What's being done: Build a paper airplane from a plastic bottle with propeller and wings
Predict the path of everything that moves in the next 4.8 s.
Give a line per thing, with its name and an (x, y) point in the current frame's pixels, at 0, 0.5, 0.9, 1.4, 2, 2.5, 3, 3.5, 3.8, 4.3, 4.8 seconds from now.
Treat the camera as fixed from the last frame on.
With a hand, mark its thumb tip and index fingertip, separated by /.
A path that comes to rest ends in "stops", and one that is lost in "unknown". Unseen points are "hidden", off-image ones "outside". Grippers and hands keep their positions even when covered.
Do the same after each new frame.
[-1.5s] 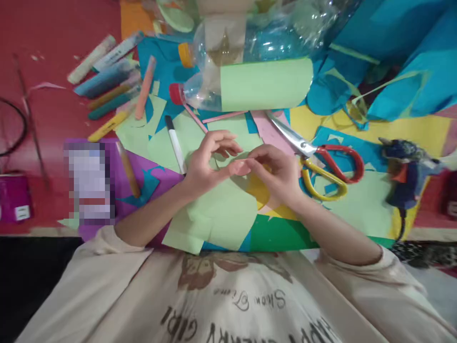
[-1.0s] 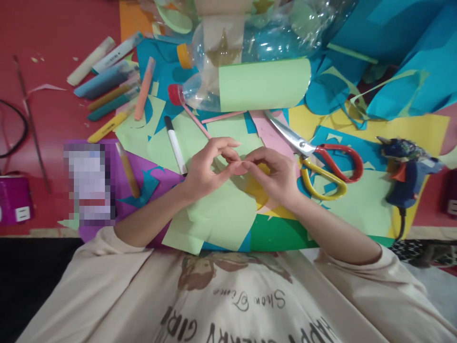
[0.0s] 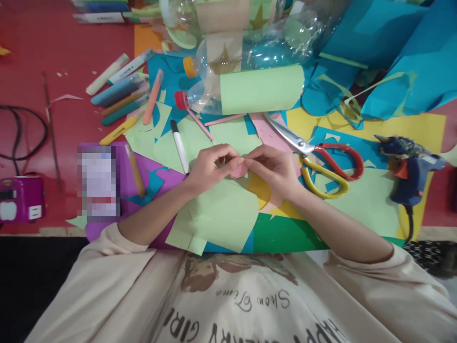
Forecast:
small rounded pink paper piece: (239, 169) (236, 162) (209, 141) (190, 142) stops
notched light green paper sheet: (218, 213) (218, 213) (218, 213) (216, 207) (227, 205) (251, 174) (243, 211) (222, 208) (226, 204) (222, 208) (222, 208)
long pink paper piece: (268, 132) (268, 132) (268, 132) (268, 132) (268, 132) (268, 132) (268, 132) (273, 141) (272, 135) (244, 149) (244, 150)
left hand: (248, 159)/(237, 169) (239, 150)/(230, 161) (217, 126)/(207, 137) (198, 127)/(188, 129) (241, 181)/(236, 162) (193, 165)/(202, 151) (228, 187)/(235, 176) (212, 179)/(224, 173) (226, 167)/(231, 163) (237, 163)/(243, 146) (235, 167)/(243, 146)
right hand: (243, 161)/(247, 167) (270, 136)/(272, 163) (243, 167)/(250, 178) (238, 199)/(245, 191) (245, 182)/(245, 183) (275, 147)/(278, 147) (253, 182)/(257, 182) (273, 156)/(280, 152) (283, 158)/(282, 161) (250, 177)/(240, 175) (261, 154)/(272, 146)

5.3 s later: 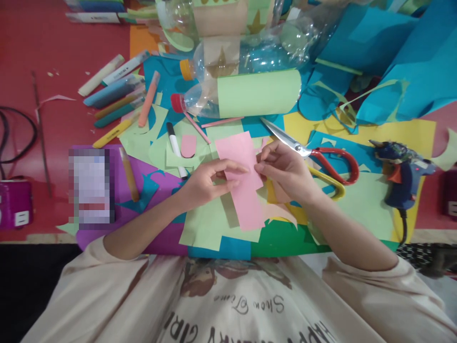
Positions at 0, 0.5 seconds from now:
long pink paper piece: (243, 179) (231, 167)
left hand: (240, 181)/(247, 173) (231, 176)/(233, 136)
right hand: (253, 165)/(265, 161) (328, 176)/(325, 147)

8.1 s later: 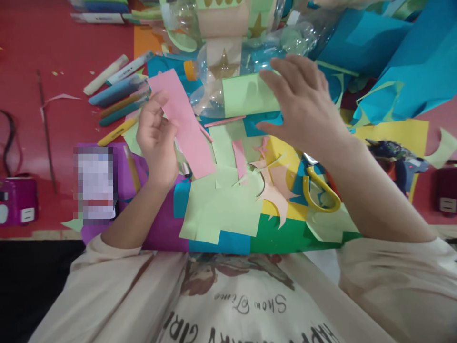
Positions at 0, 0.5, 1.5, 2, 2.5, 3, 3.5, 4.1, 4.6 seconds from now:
long pink paper piece: (183, 122) (190, 133) (224, 172) (230, 173) (228, 175) (228, 177) (225, 181) stops
red-capped bottle wrapped in green paper: (246, 95) (283, 122) (288, 162) (287, 163) (282, 162) (282, 158) (279, 164) stops
left hand: (173, 127)/(163, 96) (189, 126)/(174, 98) (224, 153)/(227, 136) (229, 170)/(226, 152) (232, 177)/(230, 155) (234, 179)/(230, 155) (237, 186)/(237, 156) stops
right hand: (258, 125)/(260, 79) (295, 140)/(294, 111) (297, 179)/(302, 156) (294, 182)/(299, 155) (257, 184)/(264, 139) (240, 181)/(253, 121) (230, 188)/(245, 147) (234, 183)/(246, 158) (237, 182)/(243, 149)

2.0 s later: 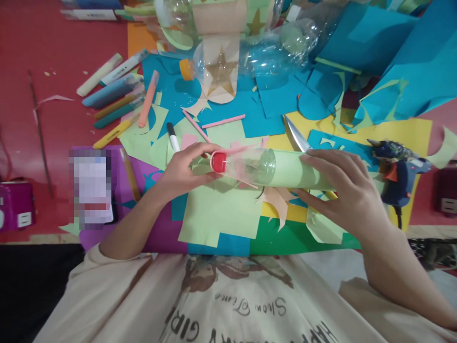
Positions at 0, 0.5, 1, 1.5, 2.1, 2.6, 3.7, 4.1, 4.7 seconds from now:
long pink paper piece: (228, 176) (227, 178) (226, 180) (223, 185) (223, 185) (224, 185) (234, 176) stops
left hand: (226, 174)/(224, 154) (231, 181)/(229, 157) (232, 183)/(228, 157) (236, 190)/(236, 158) (239, 190)/(237, 159) (239, 190)/(236, 159) (227, 175)/(220, 167) (220, 170)/(219, 170) (222, 170)/(216, 170)
right hand: (293, 184)/(299, 158) (256, 187)/(263, 142) (238, 185)/(252, 123) (228, 191)/(244, 149) (232, 187)/(245, 160) (236, 185)/(242, 151) (247, 180)/(258, 157) stops

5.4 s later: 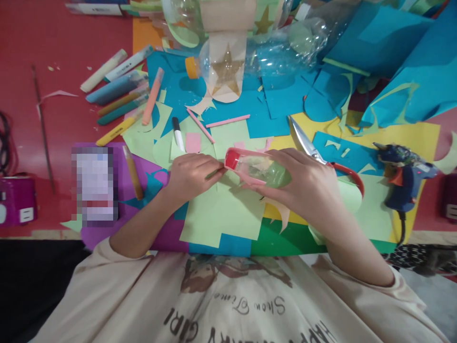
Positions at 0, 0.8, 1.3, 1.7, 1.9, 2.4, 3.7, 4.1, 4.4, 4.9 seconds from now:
long pink paper piece: (239, 174) (237, 177) (230, 192) (226, 194) (225, 194) (222, 195) (228, 185) (229, 185) (230, 185) (237, 175)
red-capped bottle wrapped in green paper: (291, 177) (290, 179) (292, 188) (294, 194) (294, 196) (291, 197) (297, 194) (298, 193) (298, 193) (297, 179)
left hand: (226, 168)/(220, 170) (226, 174)/(214, 174) (224, 171)/(218, 173) (232, 180)/(229, 180) (229, 179)/(225, 183) (230, 180)/(222, 184) (228, 169)/(228, 176) (230, 170)/(225, 173) (231, 169)/(227, 170) (233, 199)/(243, 148)
right hand: (250, 181)/(262, 159) (248, 183)/(261, 161) (255, 196)/(260, 170) (259, 204)/(263, 175) (259, 208)/(263, 175) (254, 208)/(260, 178) (261, 201)/(266, 173) (261, 199)/(267, 172) (262, 197)/(267, 171) (260, 181)/(269, 156)

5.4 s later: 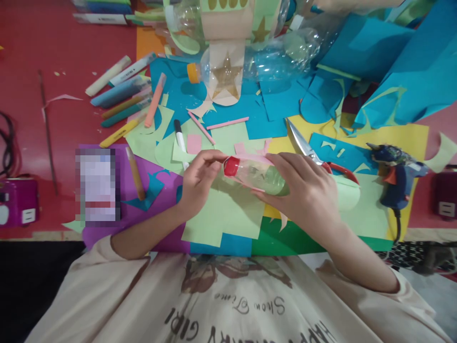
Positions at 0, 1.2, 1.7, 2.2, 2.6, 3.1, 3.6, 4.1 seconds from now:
long pink paper piece: (235, 179) (238, 182) (238, 182) (243, 168) (244, 169) (245, 163) stops
left hand: (217, 164)/(227, 159) (236, 167)/(226, 175) (234, 168)/(225, 174) (231, 175)/(231, 170) (231, 174)/(234, 175) (238, 174)/(238, 165) (239, 171)/(226, 181) (231, 168)/(221, 181)

